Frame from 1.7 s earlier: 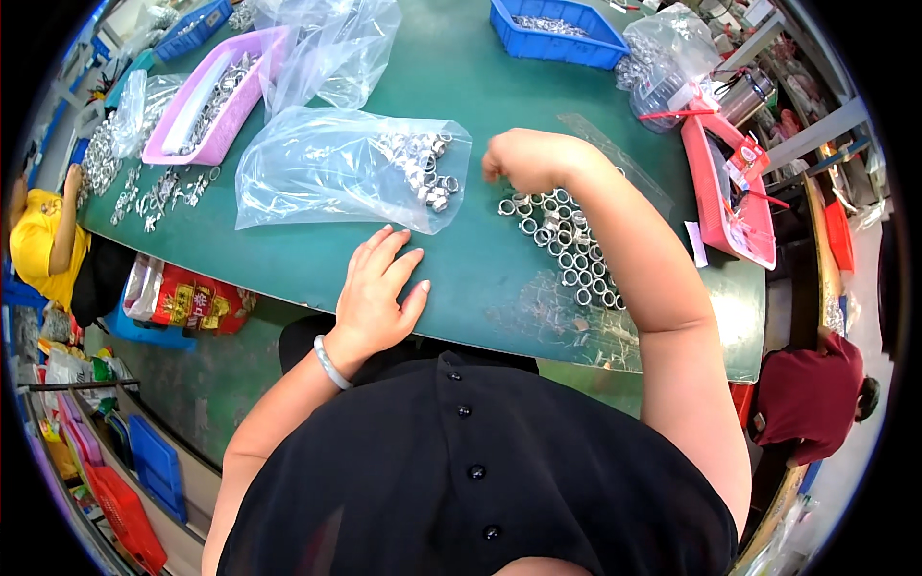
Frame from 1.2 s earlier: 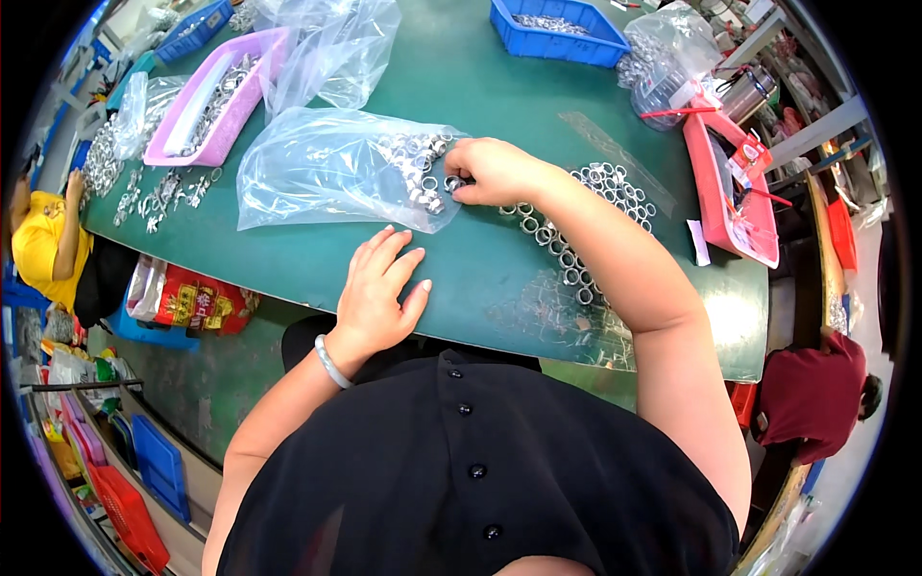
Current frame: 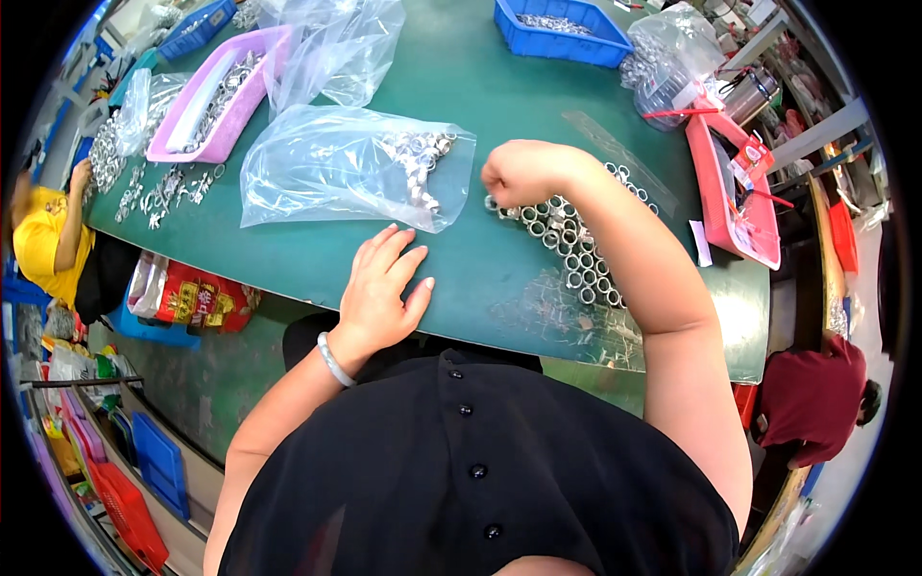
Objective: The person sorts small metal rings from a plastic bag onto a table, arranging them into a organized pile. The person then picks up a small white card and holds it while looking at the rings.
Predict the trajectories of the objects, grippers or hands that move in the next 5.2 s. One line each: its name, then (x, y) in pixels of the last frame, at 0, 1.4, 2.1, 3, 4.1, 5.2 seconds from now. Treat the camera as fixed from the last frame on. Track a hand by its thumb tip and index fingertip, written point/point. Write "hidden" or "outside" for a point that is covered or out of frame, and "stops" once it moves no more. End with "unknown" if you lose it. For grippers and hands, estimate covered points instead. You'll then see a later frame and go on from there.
left hand: (425, 282)/(422, 252) (427, 281)/(424, 250) (426, 277)/(422, 248) (390, 239)/(370, 187) (357, 218)/(324, 176) (348, 220)/(323, 182)
right hand: (498, 201)/(504, 193) (438, 197)/(434, 169) (515, 231)/(513, 223) (427, 217)/(404, 161) (486, 205)/(457, 143) (514, 209)/(516, 179)

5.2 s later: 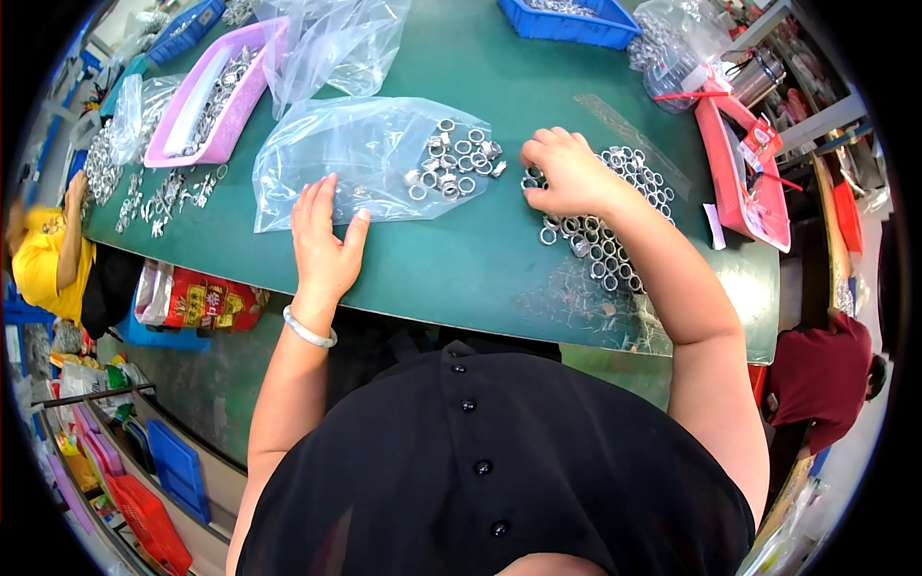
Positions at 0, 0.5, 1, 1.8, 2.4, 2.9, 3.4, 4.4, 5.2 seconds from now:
right hand: (530, 195)/(530, 164) (501, 173)/(498, 147) (531, 175)/(528, 161) (494, 187)/(490, 152) (497, 148)/(461, 143) (469, 179)/(474, 161) (511, 178)/(497, 165) (477, 188)/(462, 169) (443, 147)/(441, 141)

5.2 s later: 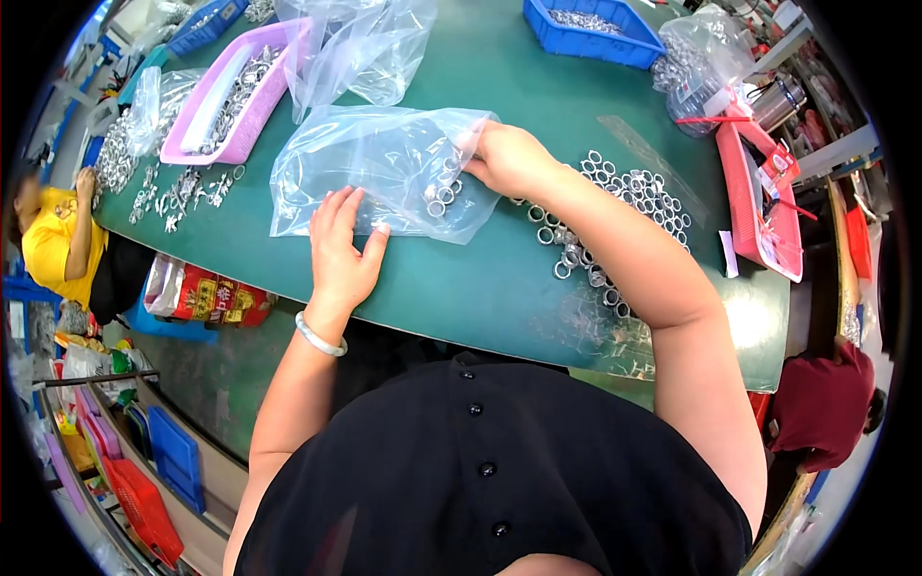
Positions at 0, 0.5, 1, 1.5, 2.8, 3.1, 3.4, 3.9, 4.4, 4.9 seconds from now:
right hand: (463, 162)/(460, 155) (478, 173)/(465, 157) (474, 182)/(456, 163) (464, 191)/(437, 175) (502, 189)/(484, 178) (513, 188)/(499, 175) (511, 194)/(499, 170) (514, 189)/(506, 173) (503, 184)/(494, 172) (440, 197)/(426, 176)

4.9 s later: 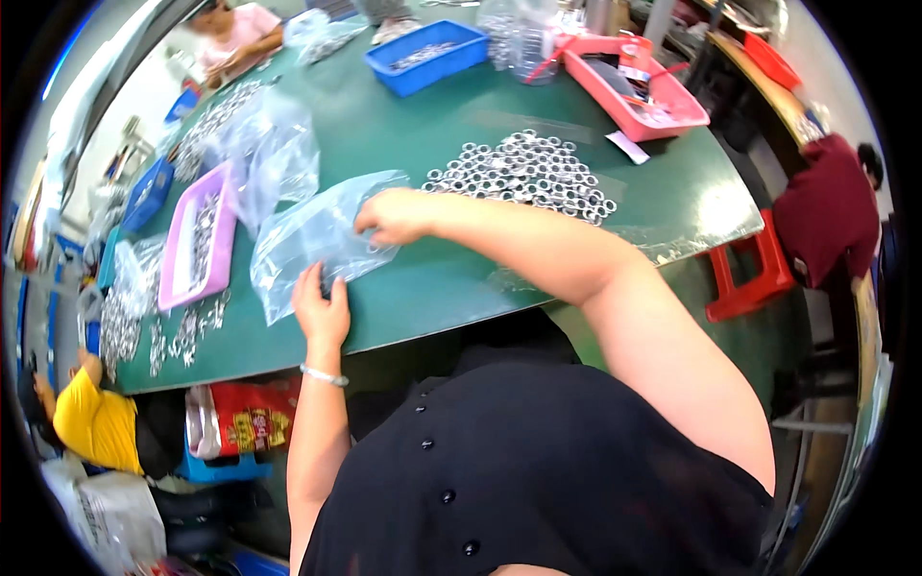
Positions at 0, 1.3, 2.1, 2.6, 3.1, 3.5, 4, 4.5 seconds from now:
pile of small metal rings: (526, 176) (526, 176) (526, 176) (526, 176) (526, 176) (526, 176) (512, 188) (515, 187)
right hand: (374, 244)/(358, 234) (442, 192)/(430, 164) (454, 168)/(447, 130) (452, 216)/(440, 188) (443, 237)/(432, 219) (439, 267)/(432, 258) (445, 273)/(434, 204) (448, 244)/(441, 222)

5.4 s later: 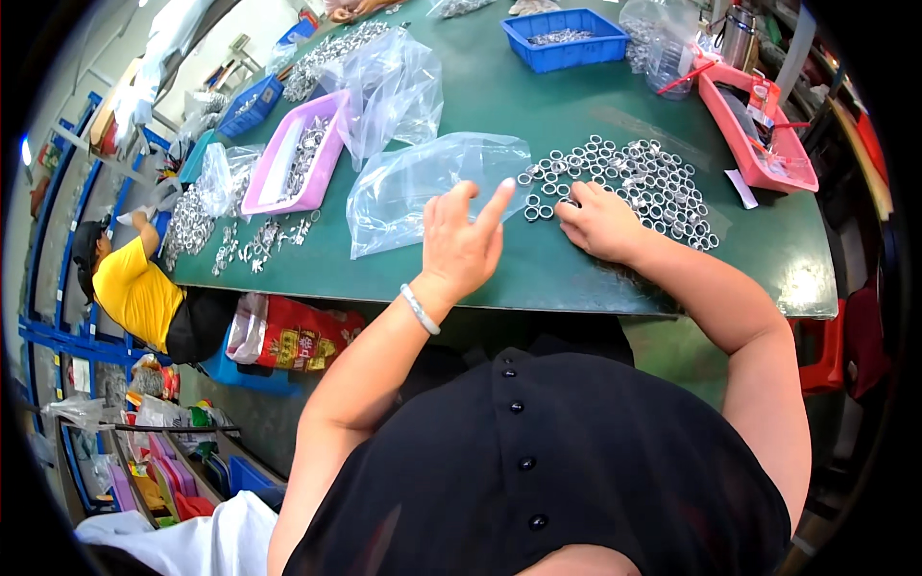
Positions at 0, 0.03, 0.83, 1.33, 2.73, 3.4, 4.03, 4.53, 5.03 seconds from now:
clear plastic bag: (429, 189) (429, 189) (422, 194) (401, 210) (387, 214) stops
left hand: (485, 229)/(490, 189) (491, 226)/(499, 186) (502, 253)/(502, 220) (496, 253)/(494, 222) (504, 251)/(499, 223) (498, 253)/(494, 224) (497, 248)/(492, 216) (493, 247)/(488, 222) (496, 248)/(490, 226)
right hand: (564, 228)/(560, 214) (565, 227)/(561, 214) (525, 188)/(518, 179) (490, 190)/(478, 167) (544, 199)/(541, 187) (495, 160)/(500, 158) (514, 206)/(514, 170) (509, 208)/(515, 194) (517, 176)/(525, 160)

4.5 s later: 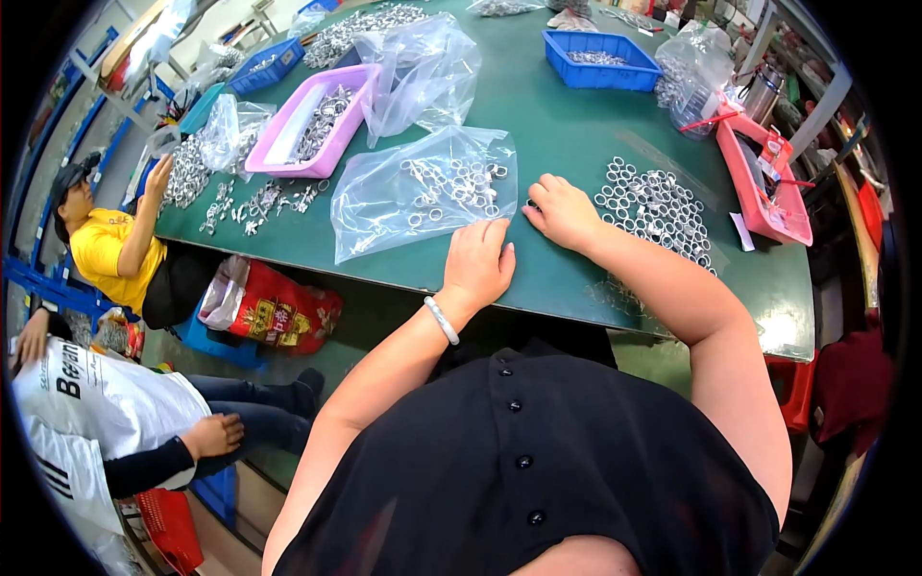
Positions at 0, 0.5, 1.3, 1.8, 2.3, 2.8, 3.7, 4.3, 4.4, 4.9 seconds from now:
left hand: (509, 245)/(510, 220) (512, 246)/(511, 224) (513, 247)/(513, 226) (522, 249)/(521, 236) (528, 249)/(524, 240) (531, 248)/(526, 241) (524, 247)/(522, 239) (525, 246)/(523, 238) stops
right hand: (527, 211)/(534, 198) (540, 181)/(549, 168) (586, 211)/(598, 168) (598, 206)/(597, 181) (602, 194)/(606, 185) (608, 182)/(614, 182) (593, 188)/(603, 181) (598, 178)/(606, 178) (594, 167)/(602, 168) (472, 161)/(471, 158)

